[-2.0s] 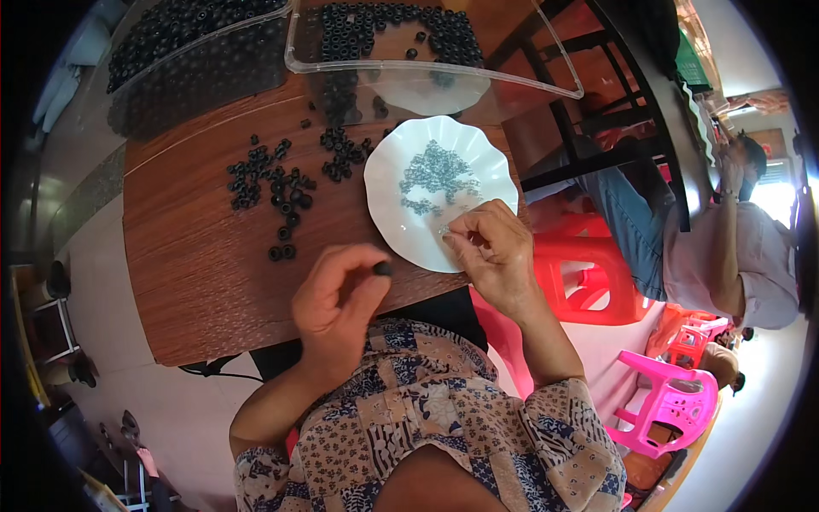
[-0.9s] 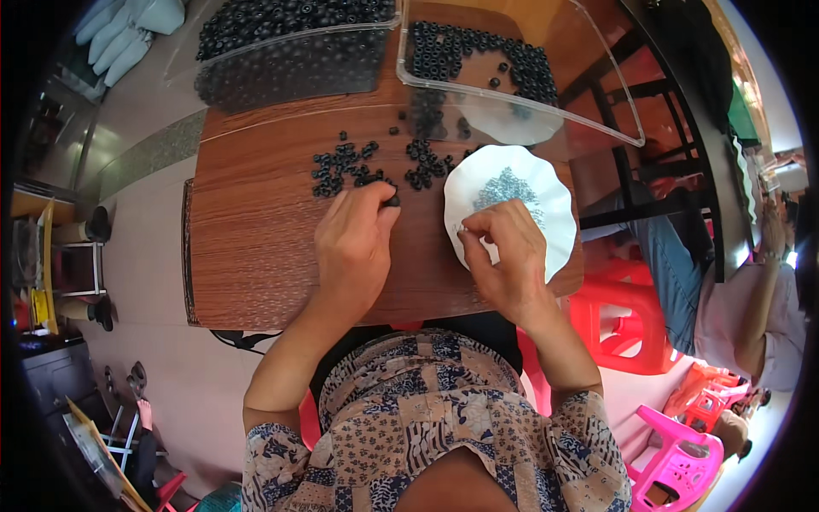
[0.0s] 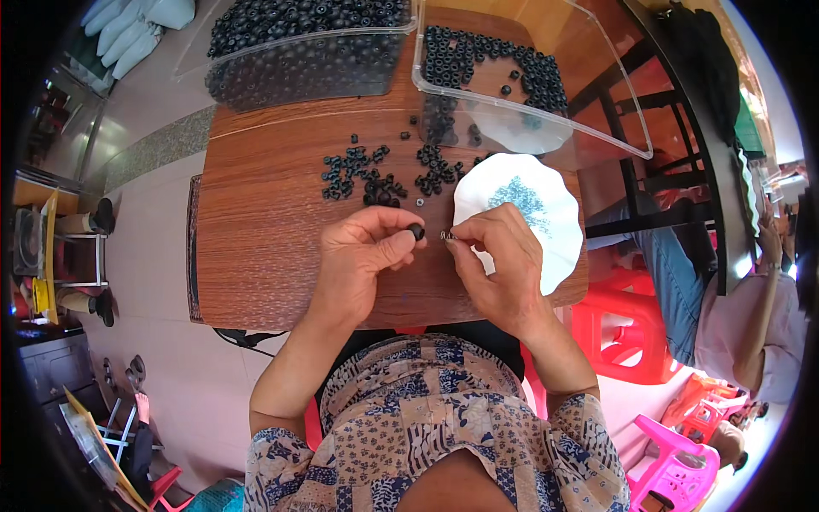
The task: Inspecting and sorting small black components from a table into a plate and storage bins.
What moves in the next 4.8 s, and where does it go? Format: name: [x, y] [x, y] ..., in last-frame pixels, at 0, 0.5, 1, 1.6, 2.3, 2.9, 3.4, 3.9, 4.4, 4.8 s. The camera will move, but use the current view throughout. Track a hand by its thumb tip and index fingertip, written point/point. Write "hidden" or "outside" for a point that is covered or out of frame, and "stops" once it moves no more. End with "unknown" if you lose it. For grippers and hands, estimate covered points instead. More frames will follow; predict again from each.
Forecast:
black round plastic cap: [416, 232] [412, 258] [373, 288] [362, 287] [377, 289] [381, 288] [395, 275] [418, 273] stops
small silver metal washer: [445, 236] [416, 258] [391, 272] [365, 286] [379, 289] [382, 288] [397, 275] hidden hidden hidden
small black plastic insert: hidden hidden hidden hidden hidden hidden [419, 240] [425, 274] stops
left hand: [411, 233]/[414, 218] [408, 262]/[411, 245] [366, 289]/[377, 279] [352, 290]/[363, 281] [366, 291]/[379, 283] [370, 289]/[382, 283] [387, 278]/[397, 268] [409, 277]/[419, 262] [415, 280]/[420, 261] [415, 279]/[422, 263]
right hand: [459, 241]/[463, 232] [435, 260]/[432, 254] [412, 310]/[387, 283] [415, 258]/[410, 247] [431, 175]/[421, 167] [418, 195]/[412, 182] [428, 246]/[427, 231] [437, 279]/[430, 265] [434, 283]/[434, 269] [436, 279]/[437, 261]

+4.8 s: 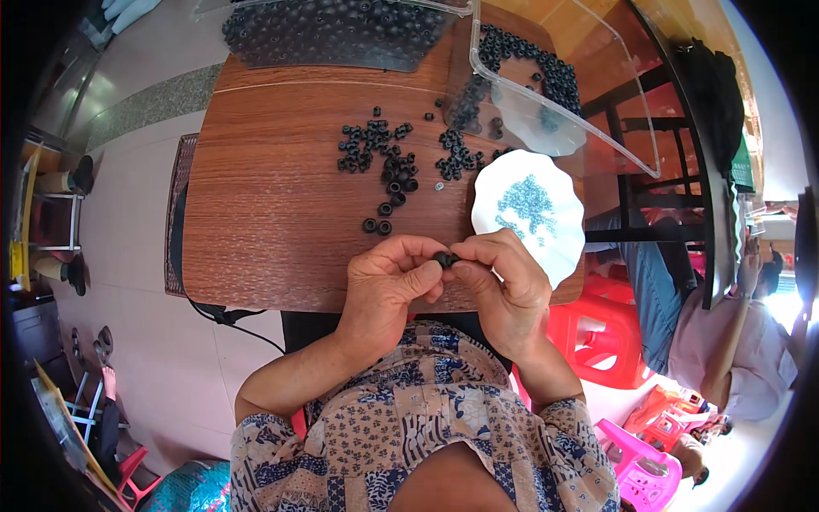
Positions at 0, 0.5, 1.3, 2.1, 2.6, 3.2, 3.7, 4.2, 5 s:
black round plastic cap: [442, 260] [441, 262] [444, 262] [443, 256] [442, 256] [441, 254] [447, 251] [429, 246] outside
left hand: [435, 264]/[440, 248] [439, 268]/[442, 251] [434, 262]/[446, 252] [439, 260]/[444, 251] [438, 259]/[444, 249] [431, 255]/[443, 246] [437, 254]/[443, 246] [426, 251]/[429, 238] outside
right hand: [455, 267]/[461, 249] [465, 270]/[470, 256] [456, 266]/[468, 250] [467, 267]/[467, 244] [464, 263]/[464, 245] [454, 265]/[462, 243] [454, 263]/[464, 236] [442, 257]/[449, 235] [452, 204]/[441, 193]

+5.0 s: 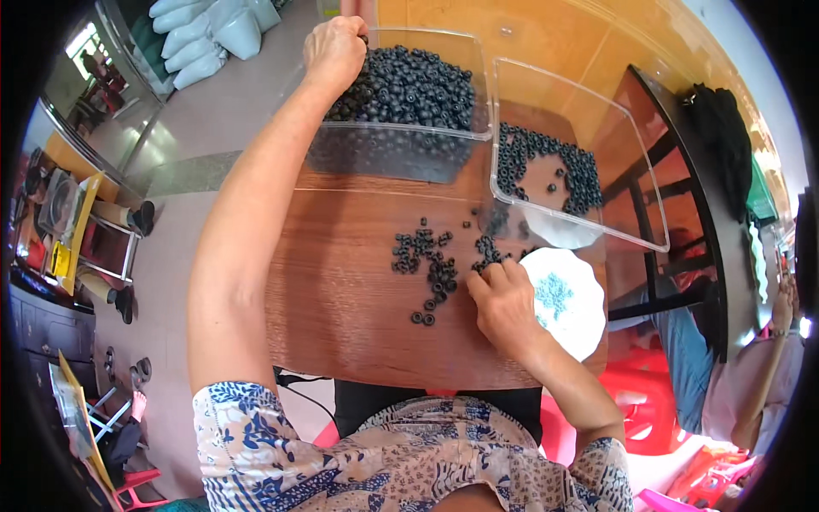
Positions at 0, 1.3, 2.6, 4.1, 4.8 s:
black round plastic cap: [416, 317] [407, 314] [459, 338] [396, 315] [425, 322]
small silver metal washer: hidden hidden [465, 337] [398, 315] [427, 322]
left hand: [359, 33]/[360, 26] [405, 321]/[410, 309] [458, 348]/[461, 326] [394, 316]/[402, 309] [420, 325]/[429, 311]
right hand: [485, 292]/[475, 283] [482, 317]/[480, 308] [469, 344]/[475, 335] [435, 210]/[434, 208] [456, 285]/[447, 266]

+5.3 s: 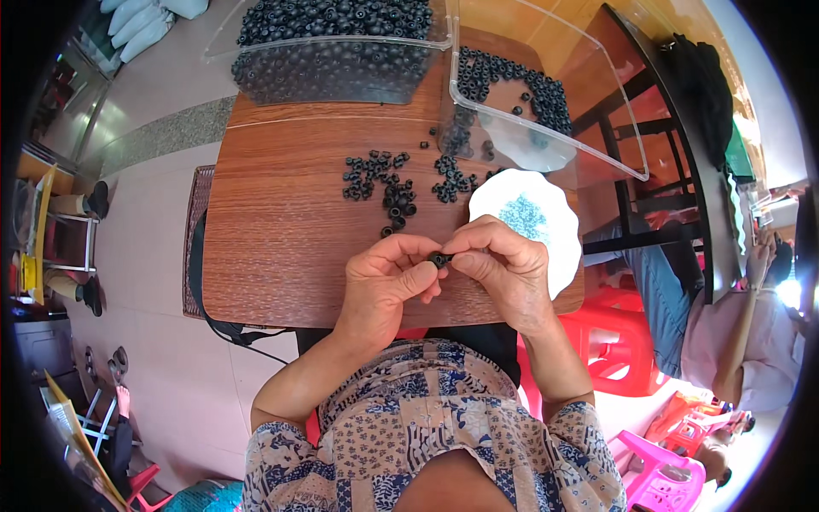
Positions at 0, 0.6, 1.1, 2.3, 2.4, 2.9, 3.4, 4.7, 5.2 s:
black round plastic cap: [435, 260] [441, 267] [438, 262] [397, 241] [371, 170] hidden hidden hidden hidden
black round plastic cap: [386, 232] [386, 232] [386, 232] [386, 232] [386, 232] [386, 232] [389, 251] [417, 259] [421, 262]
left hand: [432, 266]/[435, 247] [441, 271]/[444, 258] [434, 267]/[439, 255] [394, 247]/[397, 235] [367, 181]/[366, 161] outside [325, 209]/[323, 197] [399, 262]/[413, 254] [401, 266]/[409, 255]
right hand: [451, 264]/[449, 250] [456, 268]/[455, 259] [453, 275]/[449, 253] [426, 278]/[430, 247] [443, 277]/[454, 238] [454, 270]/[454, 247] [389, 266]/[401, 255] [418, 278]/[422, 247] [448, 291]/[456, 253]

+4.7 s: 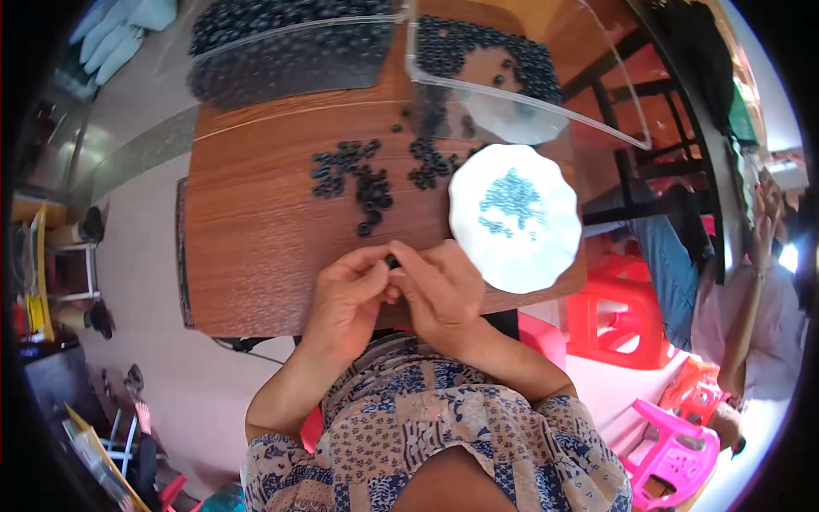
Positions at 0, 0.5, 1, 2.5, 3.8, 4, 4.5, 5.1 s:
black round plastic cap: [392, 261] [391, 265] [396, 267] [412, 276] [331, 269] [332, 268] [354, 264] [382, 259]
small silver metal washer: hidden hidden [525, 242] hidden [341, 267] [342, 265] hidden hidden
small black plastic insert: hidden hidden hidden hidden hidden hidden [384, 196] [396, 256]
left hand: [377, 261]/[393, 249] [378, 267]/[387, 253] [381, 265]/[387, 255] [410, 281]/[414, 263] [328, 270]/[343, 259] [330, 269]/[343, 258] unknown
right hand: [399, 276]/[398, 245] [434, 288]/[435, 249] [534, 245]/[541, 233] [425, 280]/[428, 269] [394, 144]/[379, 133] [397, 146]/[382, 137] [392, 202]/[386, 185] [407, 266]/[400, 253]

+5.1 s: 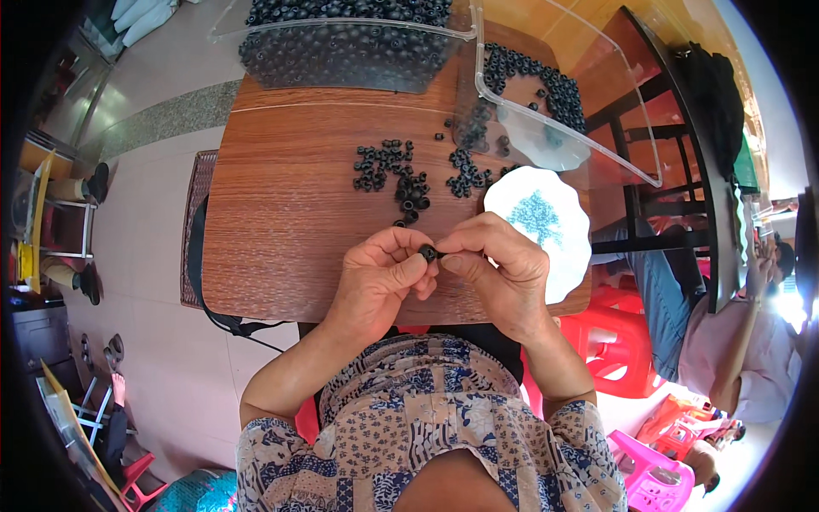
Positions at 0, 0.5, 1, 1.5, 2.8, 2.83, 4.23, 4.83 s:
black round plastic cap: [426, 253] [437, 256] [448, 255] [456, 257] [456, 250] [454, 248] hidden hidden
left hand: [418, 257]/[426, 244] [433, 261]/[439, 248] [438, 255]/[450, 248] [442, 255]/[454, 253] [449, 247]/[455, 240] [449, 248]/[455, 240] outside [399, 231]/[400, 214]
right hand: [445, 264]/[444, 250] [452, 262]/[451, 250] [458, 257]/[459, 245] [457, 265]/[465, 244] [465, 250]/[474, 240] [465, 249]/[474, 240] [471, 264]/[473, 244] [458, 271]/[459, 256]

